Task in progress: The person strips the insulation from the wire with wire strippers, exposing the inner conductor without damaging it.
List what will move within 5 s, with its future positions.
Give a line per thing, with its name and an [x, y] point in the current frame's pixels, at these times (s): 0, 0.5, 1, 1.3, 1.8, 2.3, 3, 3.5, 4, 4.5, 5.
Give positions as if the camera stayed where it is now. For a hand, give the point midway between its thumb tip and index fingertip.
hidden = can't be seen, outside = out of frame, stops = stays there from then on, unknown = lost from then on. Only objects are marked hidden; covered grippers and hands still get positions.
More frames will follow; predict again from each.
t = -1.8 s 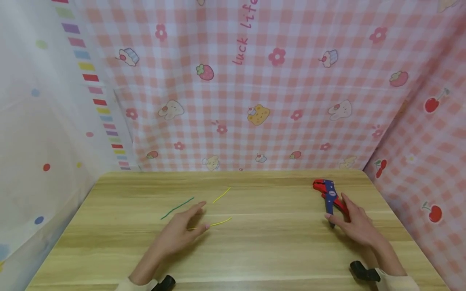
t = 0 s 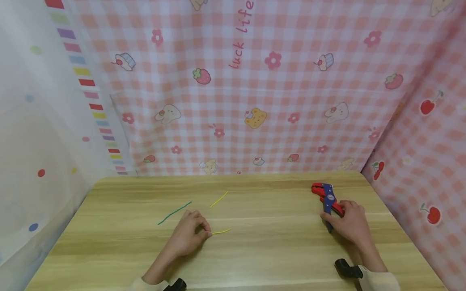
red and blue wire stripper: [330, 202] [328, 204] [328, 207] [330, 211] [333, 208] [325, 206] [315, 205] [309, 207] [305, 207] [303, 207] [299, 208]
long yellow wire: [212, 234] [209, 230] [209, 227] [209, 226] [207, 225] [207, 222] [207, 220] [208, 221] [210, 216] [214, 211] [221, 207]
left hand: [210, 229] [209, 226] [208, 224] [208, 224] [206, 223] [206, 221] [209, 219] [212, 220] [214, 214] [219, 209] [226, 206]
right hand: [324, 206] [323, 208] [322, 211] [320, 215] [321, 215] [309, 208] [297, 207] [294, 210] [290, 210] [287, 210] [285, 210]

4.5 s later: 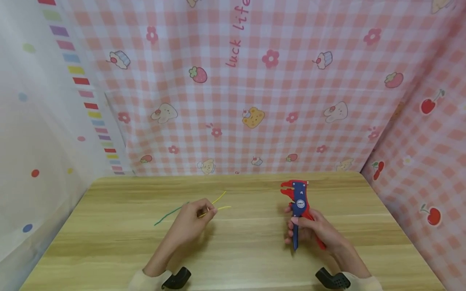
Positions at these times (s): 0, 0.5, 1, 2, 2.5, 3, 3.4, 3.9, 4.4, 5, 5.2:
red and blue wire stripper: [301, 208] [296, 209] [292, 211] [285, 217] [280, 220] [275, 223] [273, 226] stops
long yellow wire: [210, 212] [217, 208] [222, 213] [222, 210] [223, 208] [226, 210] [228, 211] stops
left hand: [216, 209] [223, 207] [227, 210] [227, 208] [228, 207] [230, 209] [232, 210] [234, 212] stops
right hand: [285, 211] [283, 211] [278, 214] [269, 228] [263, 231] [259, 234] [256, 238] stops

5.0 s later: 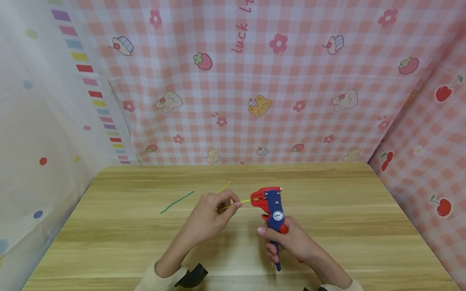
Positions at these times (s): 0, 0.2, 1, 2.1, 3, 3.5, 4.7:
red and blue wire stripper: [277, 218] [277, 218] [277, 216] [280, 214] [286, 211] [293, 205] [290, 205]
long yellow wire: [237, 204] [236, 204] [234, 203] [228, 201] [224, 204] [222, 205] [214, 220]
left hand: [239, 204] [240, 204] [239, 202] [233, 201] [227, 202] [227, 204] [216, 218]
right hand: [258, 230] [259, 230] [260, 226] [261, 224] [267, 217] [274, 210] [272, 212]

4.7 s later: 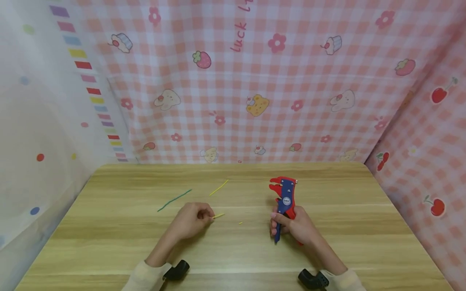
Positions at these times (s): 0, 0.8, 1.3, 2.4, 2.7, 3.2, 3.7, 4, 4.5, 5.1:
red and blue wire stripper: [287, 204] [287, 204] [286, 204] [285, 204] [285, 204] [284, 205] [282, 206] [282, 207] [279, 210] [276, 214]
long yellow wire: [211, 218] [216, 223] [209, 228] stops
short yellow wire: [219, 188] [219, 188] [219, 188] [222, 186] [222, 186] [222, 192] [221, 193] [225, 199] [231, 200] [230, 196]
left hand: [213, 216] [214, 216] [213, 209] [220, 186] [221, 187] [218, 190] [216, 192] [222, 196] [228, 197] [227, 193]
right hand: [269, 210] [270, 210] [268, 211] [268, 211] [268, 212] [267, 214] [266, 214] [266, 214] [265, 218] [261, 223]

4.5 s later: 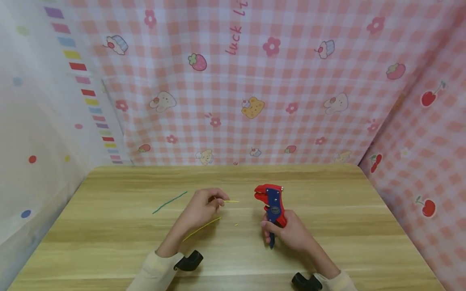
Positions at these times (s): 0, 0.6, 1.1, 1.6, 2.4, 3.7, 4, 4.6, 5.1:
red and blue wire stripper: [275, 212] [271, 215] [271, 216] [271, 216] [270, 218] [269, 219] stops
short yellow wire: [226, 201] [225, 197] [228, 198] [231, 202] [235, 200] [238, 203] stops
left hand: [224, 198] [222, 195] [226, 198] [227, 202] [229, 202] [232, 204] stops
right hand: [260, 220] [256, 225] [255, 226] [255, 225] [257, 229] [255, 230] stops

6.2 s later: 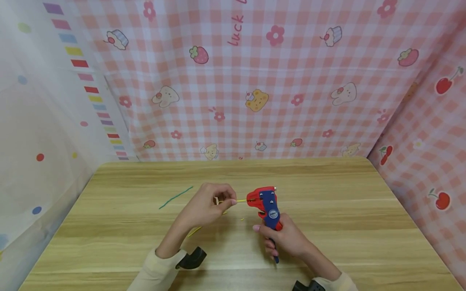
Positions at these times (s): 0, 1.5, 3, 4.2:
red and blue wire stripper: [272, 217] [271, 217] [271, 218] [280, 210]
short yellow wire: [240, 200] [239, 201] [238, 202] [218, 191]
left hand: [235, 201] [234, 201] [232, 201] [215, 192]
right hand: [257, 228] [255, 229] [256, 227] [264, 218]

